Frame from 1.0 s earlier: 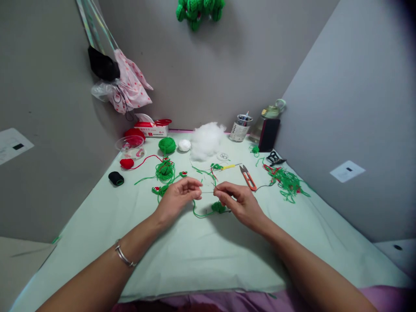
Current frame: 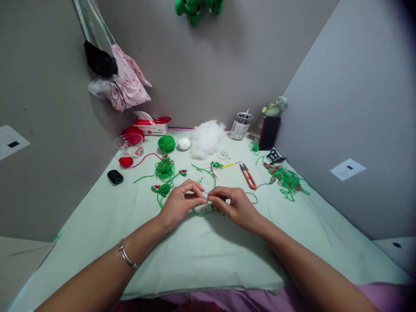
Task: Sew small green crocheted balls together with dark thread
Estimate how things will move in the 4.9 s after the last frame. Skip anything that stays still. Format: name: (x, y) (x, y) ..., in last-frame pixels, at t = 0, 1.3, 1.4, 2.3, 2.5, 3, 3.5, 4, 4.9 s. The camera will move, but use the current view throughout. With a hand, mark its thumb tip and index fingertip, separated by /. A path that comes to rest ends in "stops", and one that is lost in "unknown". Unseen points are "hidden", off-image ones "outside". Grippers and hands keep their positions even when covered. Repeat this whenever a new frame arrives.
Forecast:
small green crocheted ball: (216, 206) (216, 206) (216, 206) (193, 178) (192, 178) (196, 184) (196, 183) (195, 183) (200, 190)
dark thread: (251, 197) (235, 208) (237, 208) (208, 221) stops
thin metal sewing needle: (207, 197) (261, 155) (257, 155) (201, 184) (201, 186) (202, 189) (203, 188) (201, 190) (205, 192)
left hand: (208, 201)/(202, 200) (215, 200)/(217, 198) (221, 203)/(220, 195) (190, 178)/(194, 172) (191, 180)/(195, 174) (200, 185)/(198, 184) (173, 160)/(172, 171) (195, 184)/(197, 178) (203, 195)/(204, 184)
right hand: (210, 198)/(208, 204) (265, 160)/(257, 159) (259, 160)/(255, 162) (203, 187)/(199, 189) (206, 190)/(201, 192) (202, 189)/(205, 194) (204, 189)/(205, 192) (205, 194)/(201, 192) (203, 194)/(201, 187)

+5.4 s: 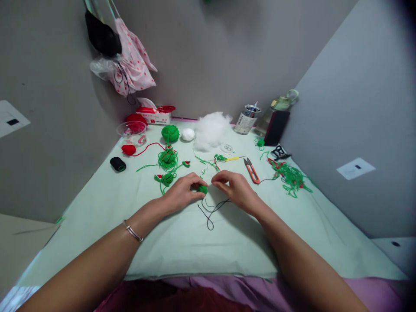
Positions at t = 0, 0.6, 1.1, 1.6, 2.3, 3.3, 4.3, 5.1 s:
small green crocheted ball: (203, 189) (201, 190) (209, 187) (208, 188) (201, 181) (204, 182) (196, 170) (198, 171)
dark thread: (211, 213) (211, 213) (219, 205) (223, 202) (227, 184) (220, 165) (205, 206) (211, 191)
thin metal sewing needle: (210, 185) (216, 178) (222, 171) (225, 171) (243, 156) (235, 153) (204, 198) (211, 180)
left hand: (206, 196)/(209, 189) (206, 195)/(207, 191) (211, 186)/(213, 184) (211, 185)/(213, 181) (201, 173)/(211, 175) (204, 181)/(212, 176) (201, 175)/(197, 163) (203, 175)/(198, 166)
right hand: (215, 183)/(211, 184) (207, 192)/(205, 193) (230, 162)/(227, 168) (235, 157)/(235, 162) (255, 150)/(254, 150) (244, 153)/(237, 156) (210, 197)/(204, 202) (212, 181)/(212, 186)

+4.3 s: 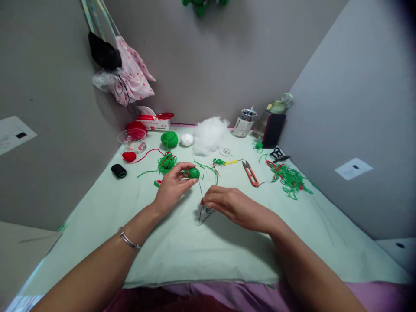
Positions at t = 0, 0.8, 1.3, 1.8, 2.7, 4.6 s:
dark thread: (203, 211) (209, 195) (208, 197) (208, 198) (208, 198) (230, 185)
thin metal sewing needle: (202, 202) (208, 184) (205, 190) (203, 190) (204, 187) hidden
left hand: (198, 179)/(195, 168) (200, 180)/(196, 170) (201, 180)/(195, 172) (201, 181)/(195, 173) (204, 183)/(196, 178) (199, 181)/(199, 173)
right hand: (208, 201)/(202, 206) (210, 185)/(209, 190) (207, 189)/(206, 193) (208, 190)/(207, 194) (205, 188)/(206, 192) (269, 142)/(270, 144)

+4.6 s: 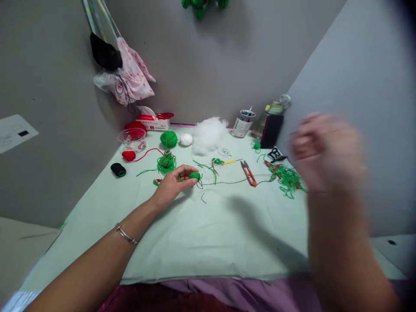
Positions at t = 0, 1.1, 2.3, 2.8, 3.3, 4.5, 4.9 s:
small green crocheted ball: (194, 177) (203, 190) (197, 178) (197, 178) (198, 179) (203, 184) (203, 187)
dark thread: (228, 183) (226, 177) (208, 201) (208, 201) (208, 201) (208, 200) (206, 203)
thin metal sewing needle: hidden (240, 155) (205, 185) (204, 185) (203, 185) hidden hidden
left hand: (198, 180)/(197, 172) (204, 195)/(208, 188) (198, 180)/(201, 171) (198, 181)/(201, 171) (199, 180)/(201, 172) (206, 189)/(207, 182) (207, 192)/(210, 184)
right hand: (265, 142)/(266, 144) (238, 160)/(236, 165) (208, 186)/(204, 189) (207, 187)/(204, 192) (206, 186)/(204, 190) (207, 183)/(205, 186) (207, 181)/(207, 184)

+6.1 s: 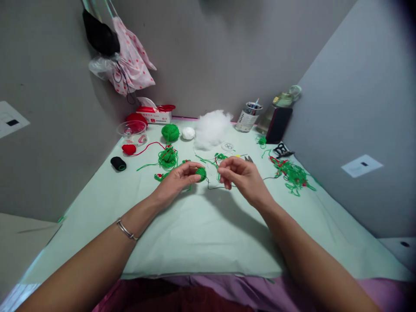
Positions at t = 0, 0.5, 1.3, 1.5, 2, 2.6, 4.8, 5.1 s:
small green crocheted ball: (201, 174) (203, 176) (204, 180) (205, 180) (206, 182) (205, 180) (200, 174) (199, 175)
dark thread: (214, 187) (231, 182) (215, 189) (215, 190) (214, 191) (217, 189) hidden (203, 189)
thin metal sewing needle: (218, 170) (216, 173) (213, 177) (212, 178) (212, 179) (212, 179) hidden hidden
left hand: (202, 177)/(204, 168) (203, 180)/(205, 171) (205, 183)/(208, 174) (205, 184)/(208, 175) (207, 186)/(209, 177) (208, 185)/(207, 176) (202, 175)/(202, 168) (203, 174)/(201, 167)
right hand: (217, 167)/(220, 170) (247, 161)/(246, 160) (218, 177)/(214, 181) (219, 177)/(214, 181) (216, 180)/(215, 184) (215, 178)/(213, 181) unknown

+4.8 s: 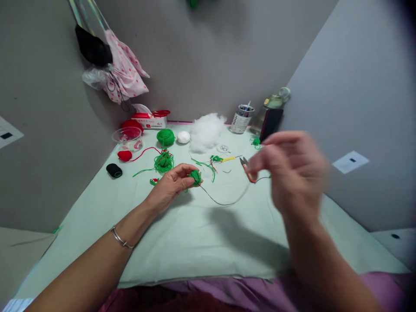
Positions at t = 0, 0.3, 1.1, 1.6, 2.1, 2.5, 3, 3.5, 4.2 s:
small green crocheted ball: (195, 178) (194, 178) (198, 181) (193, 175) (192, 170) (191, 170) (194, 173) stops
dark thread: hidden (198, 192) (206, 215) (210, 202) (194, 188) (208, 198) stops
thin metal sewing needle: hidden hidden (208, 176) (203, 179) (192, 196) (199, 181) stops
left hand: (197, 179)/(197, 171) (198, 177)/(196, 170) (199, 187)/(199, 176) (193, 182)/(194, 172) (195, 177)/(190, 167) (195, 175)/(189, 166) (197, 179)/(193, 169) (198, 179)/(197, 175) (198, 177)/(194, 175)

